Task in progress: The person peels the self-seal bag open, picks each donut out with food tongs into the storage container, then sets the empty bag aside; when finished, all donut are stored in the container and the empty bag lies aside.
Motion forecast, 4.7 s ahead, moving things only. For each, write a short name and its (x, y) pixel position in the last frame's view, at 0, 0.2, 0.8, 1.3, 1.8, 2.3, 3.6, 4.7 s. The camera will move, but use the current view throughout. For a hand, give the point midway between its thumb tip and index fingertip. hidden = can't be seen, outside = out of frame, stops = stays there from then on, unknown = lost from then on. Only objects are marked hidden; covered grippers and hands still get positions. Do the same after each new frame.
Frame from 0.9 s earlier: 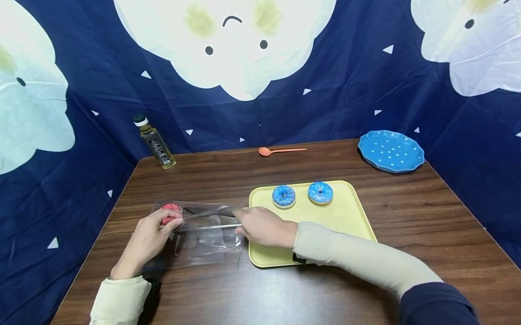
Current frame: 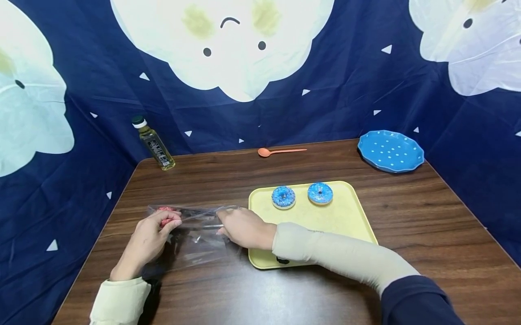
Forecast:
metal food tongs: (205, 220) (204, 220) (219, 221) (220, 220) (214, 220) (231, 219) (300, 215) (354, 221)
red sprinkled donut: (166, 216) (167, 219) (178, 222) (180, 222) (181, 222) (193, 222) (255, 217) (305, 224)
right hand: (213, 228) (210, 228) (226, 226) (228, 227) (220, 226) (235, 220) (310, 215) (373, 221)

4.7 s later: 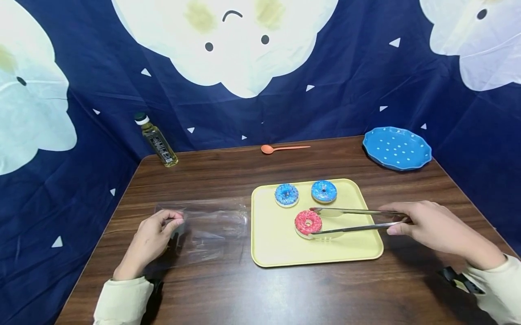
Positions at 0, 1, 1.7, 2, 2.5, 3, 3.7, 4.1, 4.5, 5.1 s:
metal food tongs: (358, 220) (382, 222) (389, 225) (398, 226) (380, 205) (341, 200) (292, 205) (263, 210) (256, 212) (264, 217)
red sprinkled donut: (309, 223) (328, 227) (336, 231) stops
right hand: (378, 221) (404, 223) (413, 226) (421, 224) (402, 206) (357, 201) (306, 203) (275, 207) (269, 208) (277, 212)

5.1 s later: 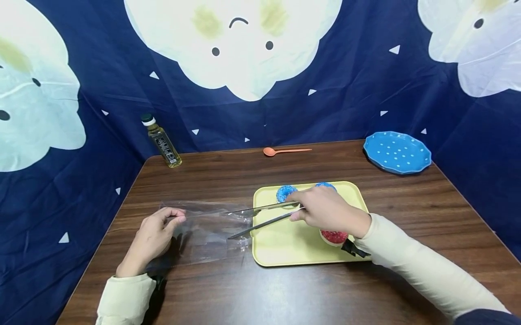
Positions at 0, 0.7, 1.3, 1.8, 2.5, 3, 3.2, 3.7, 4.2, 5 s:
metal food tongs: (266, 216) (232, 223) (209, 225) (204, 225) (215, 222) (206, 226) (208, 223) (217, 222) (236, 218) (277, 214)
blue sprinkled donut: hidden hidden hidden hidden (170, 242) (171, 239) (172, 237) (180, 237) (199, 230) (236, 222)
right hand: (280, 211) (238, 220) (216, 228) (206, 225) (225, 219) (209, 226) (211, 223) (226, 220) (248, 216) (290, 211)

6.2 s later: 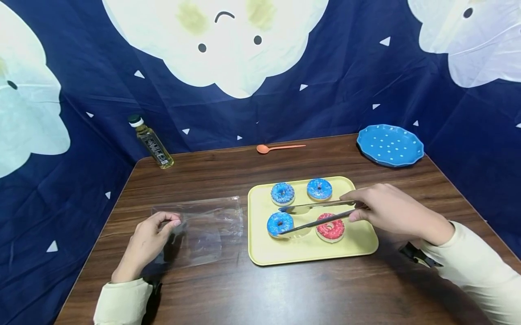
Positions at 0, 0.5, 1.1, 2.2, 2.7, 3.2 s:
metal food tongs: (321, 213) (326, 216) (335, 210) (383, 195) (396, 196) hidden
left hand: (171, 219) (171, 220) (176, 220) (190, 226) (188, 228) unknown
right hand: (338, 211) (342, 212) (352, 211) (393, 202) (411, 210) unknown

